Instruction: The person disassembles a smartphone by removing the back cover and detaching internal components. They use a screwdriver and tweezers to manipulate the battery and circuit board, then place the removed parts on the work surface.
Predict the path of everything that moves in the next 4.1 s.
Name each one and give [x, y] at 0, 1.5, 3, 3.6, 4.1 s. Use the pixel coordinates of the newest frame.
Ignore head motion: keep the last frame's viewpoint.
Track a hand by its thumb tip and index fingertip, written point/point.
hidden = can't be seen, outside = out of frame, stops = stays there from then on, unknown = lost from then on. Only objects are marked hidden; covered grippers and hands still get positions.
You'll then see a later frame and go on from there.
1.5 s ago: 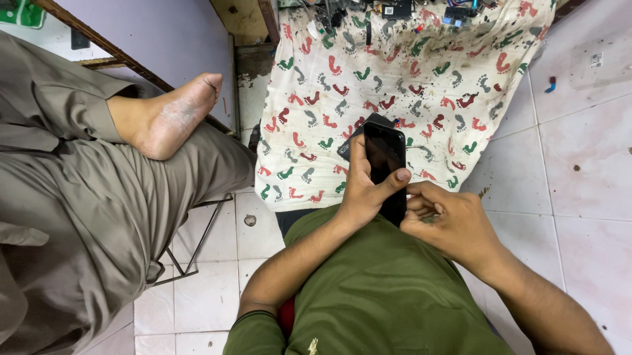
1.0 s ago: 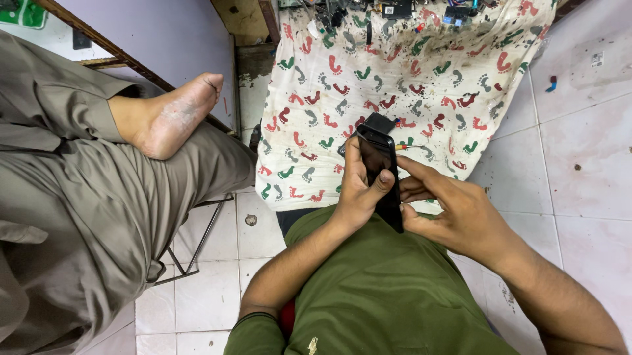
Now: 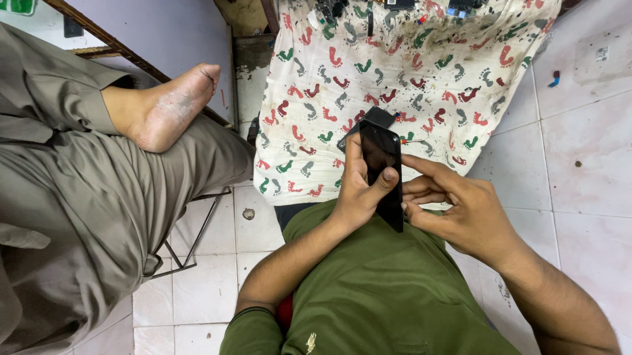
black smartphone: [382, 173] [390, 181] [372, 200] [390, 130] [372, 143]
left hand: [392, 175]/[378, 138] [402, 195]/[382, 145] [381, 217]/[392, 183] [346, 120]/[387, 114] [390, 150]/[380, 125]
right hand: [408, 207]/[404, 155] [412, 186]/[411, 149] [409, 192]/[399, 179] [419, 170]/[429, 156] [395, 198]/[411, 176]

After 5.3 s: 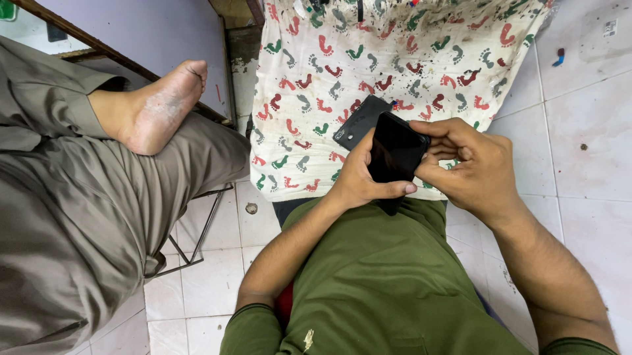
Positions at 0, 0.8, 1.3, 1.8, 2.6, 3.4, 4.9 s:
black smartphone: [397, 158] [387, 178] [387, 199] [375, 215] [349, 158] [345, 140] [318, 99]
left hand: [408, 190]/[405, 137] [380, 207]/[386, 159] [374, 222]/[377, 181] [355, 233]/[365, 197] [359, 158]/[354, 137] [368, 144]/[348, 125] [339, 87]/[316, 86]
right hand: [414, 157]/[417, 125] [421, 186]/[401, 154] [417, 188]/[409, 182] [402, 201]/[393, 177] [376, 203]/[375, 165] [372, 186]/[371, 148] [358, 118]/[348, 113]

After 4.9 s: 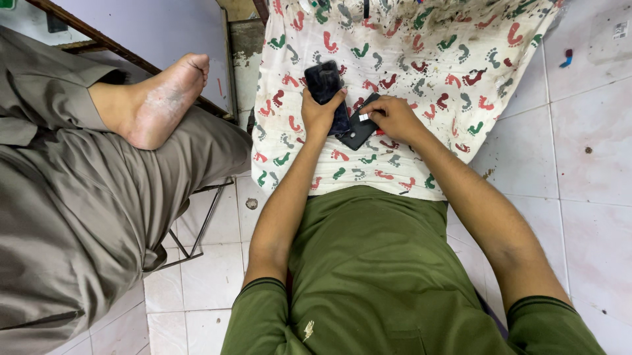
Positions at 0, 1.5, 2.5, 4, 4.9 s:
black smartphone: [327, 96] [361, 176] [371, 206] [371, 208] [382, 205]
red and yellow screwdriver: [380, 131] hidden [508, 164] [501, 182] [502, 198]
left hand: [349, 84]/[325, 83] [311, 162]/[424, 144] [334, 221]/[411, 154] [328, 226]/[411, 146] [339, 210]/[428, 154]
right hand: [366, 115]/[357, 110] [391, 141]/[387, 134] [539, 169]/[548, 151] [497, 187]/[518, 183] [490, 190]/[516, 144]

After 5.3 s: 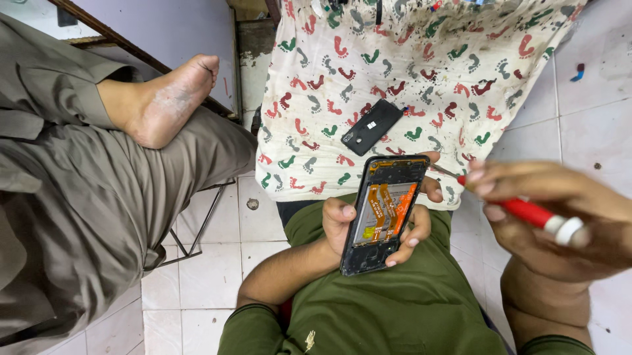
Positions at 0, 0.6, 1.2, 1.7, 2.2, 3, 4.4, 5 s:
black smartphone: [384, 214] [384, 211] [384, 210] [382, 207] [383, 205] [360, 154] [335, 148] [343, 152]
red and yellow screwdriver: [516, 206] [513, 188] [508, 179] [502, 189] [491, 182] [417, 162] hidden hidden
left hand: [344, 214]/[431, 162] [346, 208]/[430, 158] [348, 207]/[429, 159] [347, 202]/[427, 163] [347, 197]/[425, 169] [360, 147]/[355, 117] [335, 141]/[325, 111] [343, 144]/[334, 113]
right hand: [488, 194]/[554, 180] [492, 179]/[530, 168] [487, 193]/[607, 182] [481, 180]/[577, 154] [464, 186]/[513, 169] [407, 174]/[404, 149] [506, 143]/[508, 134] [409, 114]/[402, 105]

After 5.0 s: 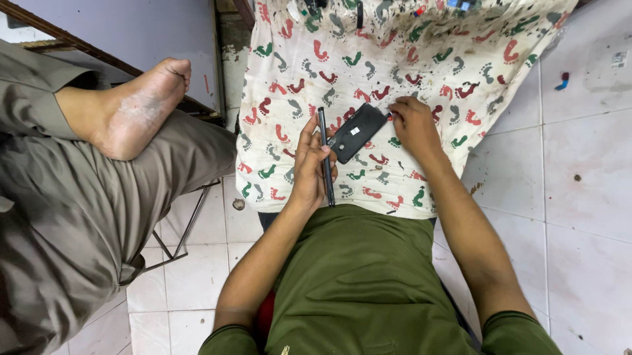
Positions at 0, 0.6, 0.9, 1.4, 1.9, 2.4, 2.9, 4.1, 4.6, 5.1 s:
black smartphone: [326, 158] [336, 152] [348, 160] [351, 157] [325, 154] [322, 152] [314, 149] [387, 197] [381, 192] [387, 186]
black phone midframe: hidden hidden hidden hidden [332, 153] [362, 143] [389, 166] [381, 156] stops
left hand: [325, 150]/[317, 116] [350, 148]/[318, 113] [360, 160]/[333, 118] [365, 169]/[347, 117] [321, 137]/[334, 122] [298, 130]/[335, 111] [285, 134]/[325, 96] [377, 183]/[379, 158] [372, 187]/[369, 163] [375, 192]/[369, 168]
right hand: [395, 115]/[388, 105] [354, 189]/[352, 147] [362, 163]/[369, 109] [379, 145]/[363, 120] [343, 191]/[348, 147] [393, 168]/[374, 147] [413, 164]/[406, 149] [410, 177]/[422, 146] [396, 190]/[402, 192] [392, 186]/[422, 191]

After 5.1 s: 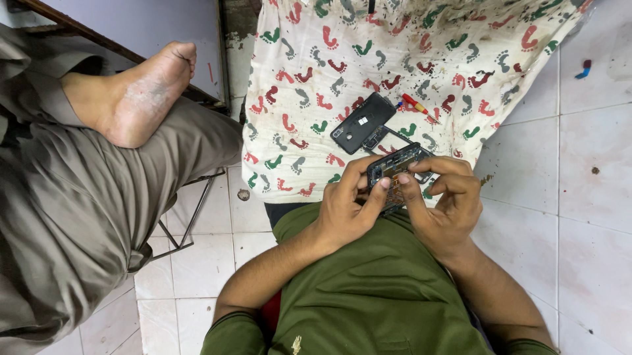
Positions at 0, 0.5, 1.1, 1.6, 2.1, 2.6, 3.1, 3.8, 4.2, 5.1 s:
black smartphone: [397, 177] [395, 174] [398, 177] [396, 191] [388, 187] [360, 165] [340, 164] [332, 162] [338, 165] [333, 183]
metal tweezers: hidden hidden hidden hidden hidden outside outside outside outside [219, 139]
left hand: [384, 183]/[378, 159] [387, 189]/[379, 169] [388, 196]/[377, 174] [385, 201]/[376, 177] [373, 190]/[366, 167] [340, 148]/[340, 134] [322, 147]/[320, 132] [316, 142]/[316, 129] [322, 145]/[323, 133] [265, 202]/[256, 195]
right hand: [402, 177]/[434, 183] [399, 183]/[430, 187] [393, 187]/[434, 196] [399, 203]/[423, 238] [399, 198]/[441, 227] outside [482, 23]/[484, 21] outside outside [278, 156]/[281, 158]

